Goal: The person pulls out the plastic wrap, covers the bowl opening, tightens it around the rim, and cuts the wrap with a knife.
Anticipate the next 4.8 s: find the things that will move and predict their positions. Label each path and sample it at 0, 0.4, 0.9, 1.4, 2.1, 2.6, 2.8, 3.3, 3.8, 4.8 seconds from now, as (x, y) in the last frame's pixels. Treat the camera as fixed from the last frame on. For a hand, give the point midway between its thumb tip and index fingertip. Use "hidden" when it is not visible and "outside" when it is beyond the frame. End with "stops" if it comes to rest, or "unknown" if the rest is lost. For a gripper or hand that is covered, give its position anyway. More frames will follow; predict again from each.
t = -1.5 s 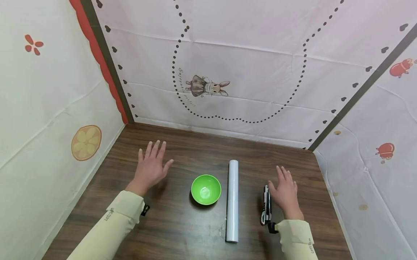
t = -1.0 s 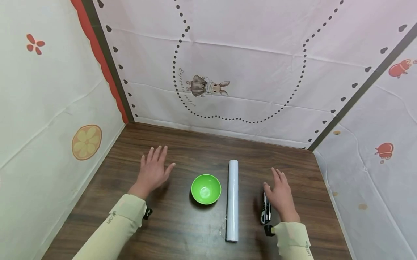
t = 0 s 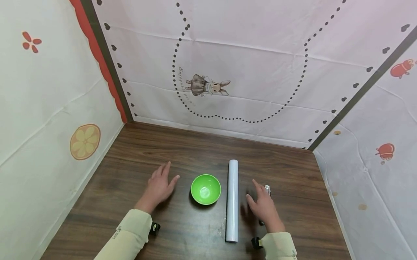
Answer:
roll of plastic wrap: (233, 201) (233, 201) (233, 201) (232, 200) (232, 200) (233, 200) (233, 200) (233, 198) (232, 190) (218, 173)
left hand: (166, 168) (169, 174) (178, 182) (187, 186) (190, 182) (189, 184) (189, 184) (187, 185) (187, 185) (189, 188)
right hand: (242, 186) (236, 189) (230, 194) (226, 195) (226, 196) (224, 197) (224, 197) (226, 198) (227, 192) (218, 178)

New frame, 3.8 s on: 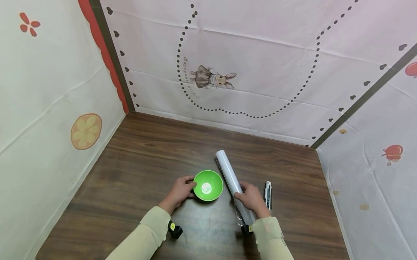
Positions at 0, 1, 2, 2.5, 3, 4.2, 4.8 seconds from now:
roll of plastic wrap: (234, 186) (220, 169) (214, 163) stops
right hand: (228, 188) (220, 173) (215, 164) (214, 161) (220, 160) (225, 160) (225, 163)

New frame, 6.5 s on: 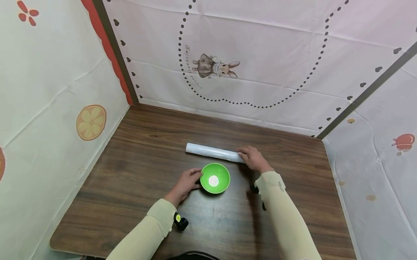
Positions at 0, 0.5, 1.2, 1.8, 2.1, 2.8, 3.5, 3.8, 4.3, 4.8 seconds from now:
left hand: (195, 171) (192, 165) (192, 155) (191, 152) (193, 150) (194, 147) stops

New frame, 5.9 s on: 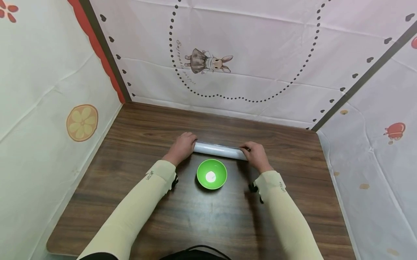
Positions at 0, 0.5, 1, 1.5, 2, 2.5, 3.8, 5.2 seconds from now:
left hand: (189, 141) (188, 138) (188, 136) (188, 134) (188, 133) (188, 131) (188, 128) (187, 124)
right hand: (231, 148) (232, 146) (232, 144) (233, 143) (233, 141) (234, 139) (236, 136) (239, 132)

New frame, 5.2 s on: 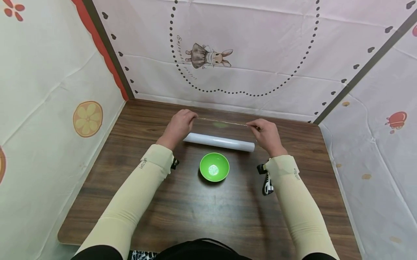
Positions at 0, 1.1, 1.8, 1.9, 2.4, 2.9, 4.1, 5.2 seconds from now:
left hand: (189, 118) (189, 115) (189, 114) (189, 114) (189, 112) (189, 111) (184, 125) (180, 165)
right hand: (239, 126) (241, 122) (241, 120) (241, 121) (242, 119) (242, 117) (241, 133) (237, 167)

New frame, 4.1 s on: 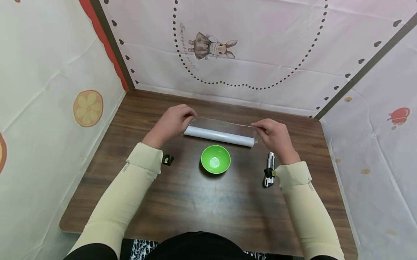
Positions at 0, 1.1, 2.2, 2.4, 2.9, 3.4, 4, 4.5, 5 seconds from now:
left hand: (187, 118) (182, 158) (181, 177) (180, 178) (179, 175) (180, 170) (188, 165) (193, 161) (191, 156)
right hand: (244, 127) (239, 160) (231, 185) (229, 187) (226, 186) (226, 178) (221, 171) (221, 165) (224, 160)

